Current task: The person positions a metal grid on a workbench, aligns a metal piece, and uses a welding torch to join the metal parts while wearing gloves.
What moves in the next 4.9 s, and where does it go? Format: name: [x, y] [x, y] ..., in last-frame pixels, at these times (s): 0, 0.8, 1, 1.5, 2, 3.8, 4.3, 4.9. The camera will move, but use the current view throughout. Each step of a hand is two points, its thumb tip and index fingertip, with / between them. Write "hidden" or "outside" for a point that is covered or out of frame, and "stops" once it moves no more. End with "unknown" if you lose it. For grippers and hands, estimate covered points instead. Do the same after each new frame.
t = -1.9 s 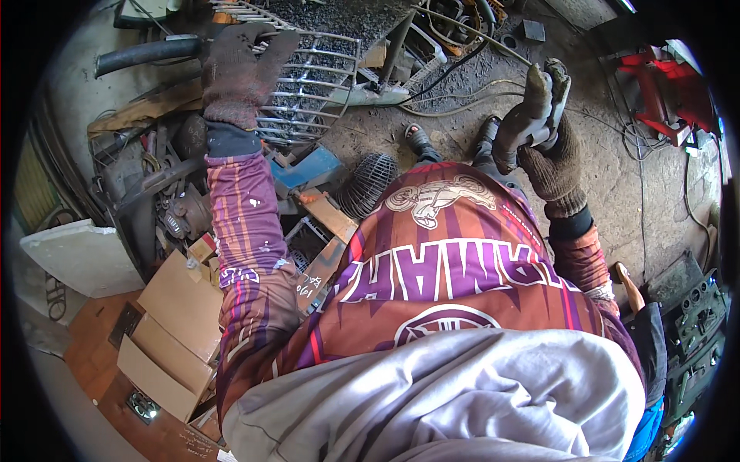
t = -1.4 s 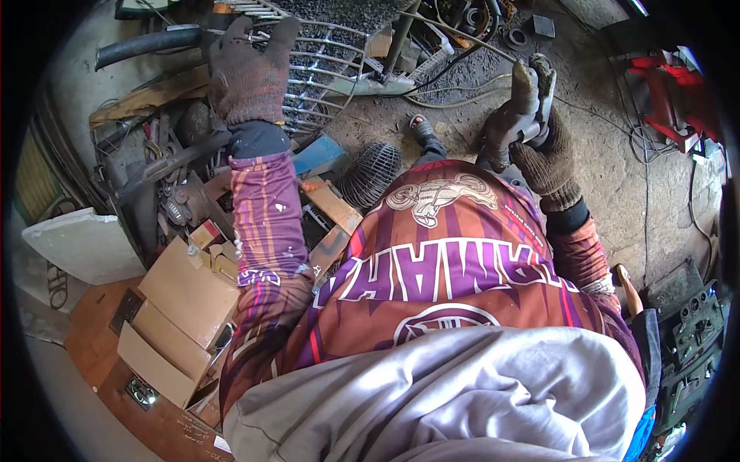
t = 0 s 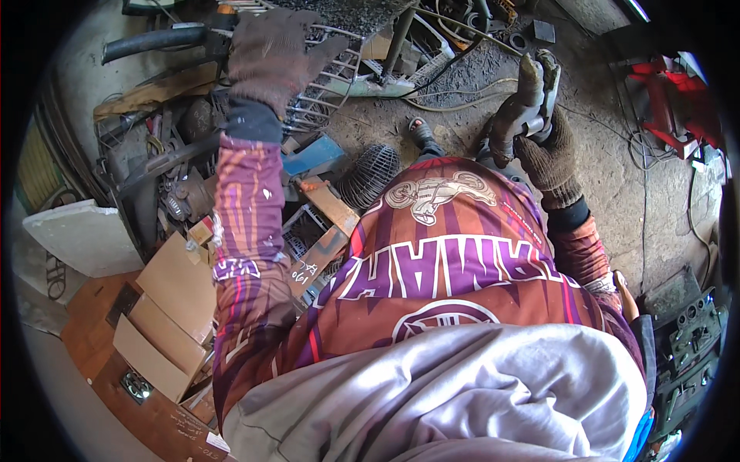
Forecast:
curved metal wire cage grid: [318, 79] [249, 108] [253, 112] [254, 124] [252, 127] [290, 90] [290, 82] [290, 79]
welding electrode holder with rod: [528, 104] [545, 91] [538, 88] [537, 98] [552, 98] [521, 94] [506, 99] [490, 91]
left hand: [343, 44]/[314, 13] [182, 106]/[192, 105] [172, 108]/[186, 110] [172, 111]/[189, 119] [181, 110]/[194, 122] [318, 46]/[283, 44] [273, 42]/[229, 34] [269, 61]/[218, 62]
right hand: [513, 138]/[521, 104] [526, 126]/[535, 93] [520, 124]/[529, 86] [518, 132]/[527, 96] [530, 130]/[542, 96] [503, 132]/[514, 98] [495, 135]/[502, 99] [488, 130]/[487, 97]

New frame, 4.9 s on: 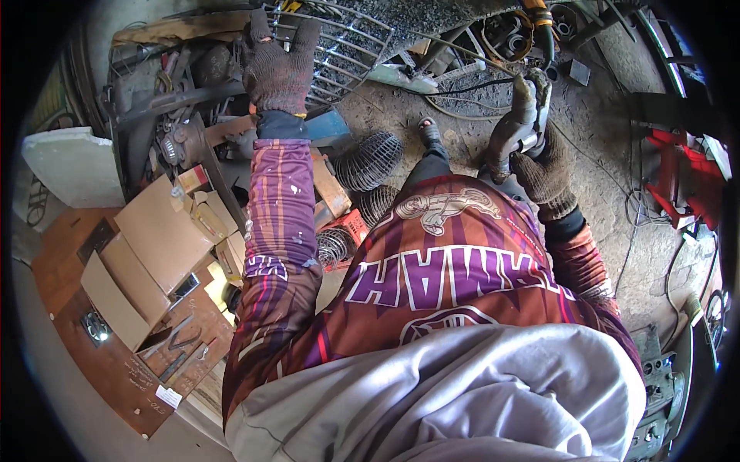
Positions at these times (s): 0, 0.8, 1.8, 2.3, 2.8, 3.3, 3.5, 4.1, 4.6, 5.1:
curved metal wire cage grid: [333, 49] [343, 42] [349, 50] [341, 54] [337, 66] [331, 51] [324, 47] [338, 48] [324, 66] [296, 122]
welding electrode holder with rod: [523, 119] [515, 139] [677, 173] [640, 138] [693, 152] hidden hidden hidden hidden hidden
left hand: [319, 25]/[264, 11] [343, 25]/[281, 2] [336, 26]/[283, 3] [323, 29]/[279, 9] [309, 34]/[274, 14] [308, 31]/[271, 8] [318, 32]/[277, 10] [348, 10]/outside [355, 29]/[319, 30] [237, 132]/[241, 123]
right hand: [510, 154]/[518, 124] [489, 166]/[501, 139] [674, 172]/[685, 166] [614, 144]/[622, 111] [671, 148]/[684, 135] unknown

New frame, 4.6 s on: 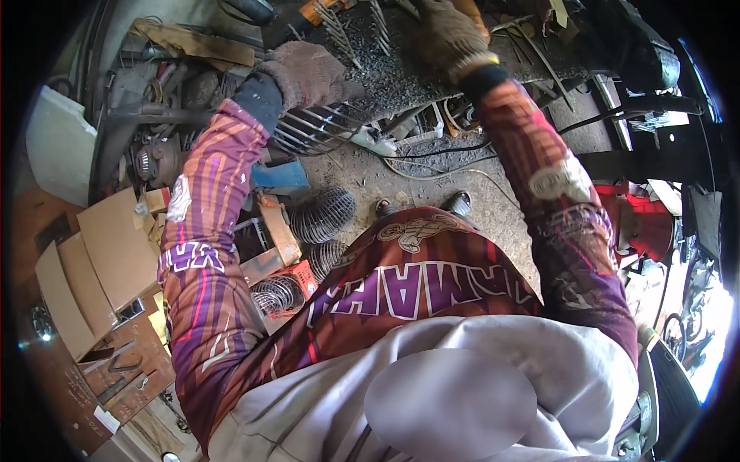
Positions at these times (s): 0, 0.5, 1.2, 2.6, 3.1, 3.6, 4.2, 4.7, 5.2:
curved metal wire cage grid: [318, 118] [284, 161] [323, 172] [320, 155] [249, 181] [231, 188] [228, 189] [273, 220] [282, 214]
metal-handled hammer: [407, 8] [414, 7] [378, 131] [352, 208] [316, 246] [294, 225] [292, 193] [337, 95] [358, 100]
left hand: [351, 92]/[321, 85] [232, 157]/[235, 151] [274, 182]/[278, 174] [334, 212]/[322, 196] [286, 210]/[277, 198] [259, 210]/[254, 204] [251, 215]/[247, 206] [271, 252]/[268, 234] [255, 226]/[253, 213]
right hand: [414, 30]/outside [421, 17]/[426, 5] [367, 161]/[376, 132] [368, 255]/[363, 206] [315, 289]/[312, 242] [300, 274]/[309, 226] [307, 246]/[310, 200] [347, 133]/[349, 109] [359, 140]/[362, 116]

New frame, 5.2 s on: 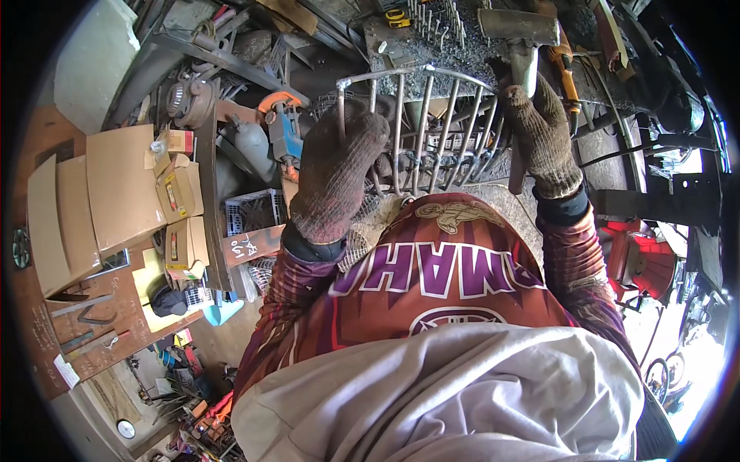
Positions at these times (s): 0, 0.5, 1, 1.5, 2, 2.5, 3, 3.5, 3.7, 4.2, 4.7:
curved metal wire cage grid: [422, 127] [424, 133] [433, 113] [443, 114] [396, 83] [401, 89] [375, 102] [399, 102] [407, 96] [440, 98] [460, 107]
metal-handled hammer: [521, 55] [526, 68] [535, 76] [520, 70] [531, 76] [506, 101] [521, 76] [528, 59] [532, 75] stops
left hand: [385, 130]/[377, 120] [364, 109]/[373, 108] [381, 147]/[383, 129] [412, 149]/[416, 137] [295, 79]/[322, 70] [311, 95]/[332, 86] [309, 102]/[320, 89] [368, 127]/[362, 125] [375, 131]/[362, 122] [434, 81]/[416, 70] [452, 93]/[443, 80]
right hand: [509, 87]/[501, 74] [498, 106]/[500, 93] [514, 91]/[504, 91] [511, 81]/[500, 88] [523, 84]/[511, 80] [495, 83]/[475, 80] [502, 79]/[505, 88] [522, 63]/[532, 53] [496, 82]/[500, 62] [514, 127]/[518, 103] [651, 123]/[657, 143]

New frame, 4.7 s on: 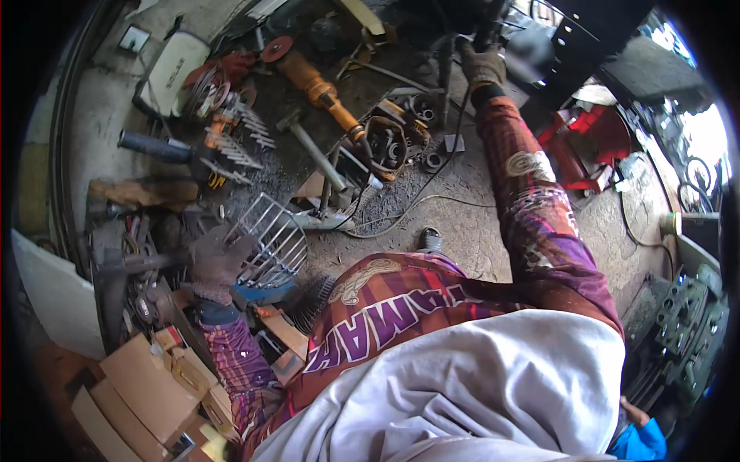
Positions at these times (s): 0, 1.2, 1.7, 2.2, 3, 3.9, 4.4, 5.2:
curved metal wire cage grid: [266, 240] [232, 228] [251, 218] [256, 218] stops
welding electrode holder with rod: [488, 29] [450, 121] [421, 220] [372, 215] [352, 219] [351, 221] [350, 221] [346, 204]
left hand: [250, 240]/[243, 232] [234, 217]/[224, 211] [260, 187]/[253, 170] [254, 187]/[228, 170] stops
right hand: [461, 41]/[488, 48] [435, 169]/[447, 143] [415, 248]/[432, 227] [384, 249]/[396, 212] [368, 255]/[374, 225] [368, 255]/[374, 223] [366, 255]/[373, 224] [371, 234]/[378, 207]

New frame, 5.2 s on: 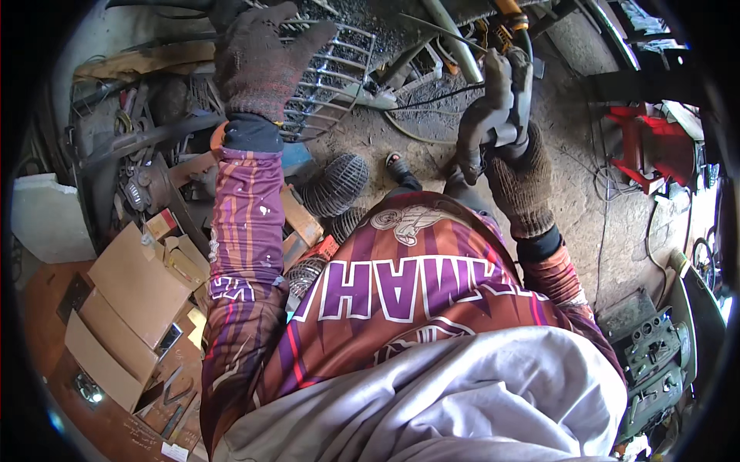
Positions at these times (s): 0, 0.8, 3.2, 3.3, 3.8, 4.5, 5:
welding electrode holder with rod: [495, 110] [462, 60] [522, 128] [518, 143] [489, 138] [481, 134] [499, 137]
right hand: [486, 152]/[502, 121] [468, 109]/[490, 76] [496, 153]/[517, 121] [493, 171]/[511, 132] [470, 171]/[483, 139] [458, 164]/[468, 134] [472, 165]/[486, 130]

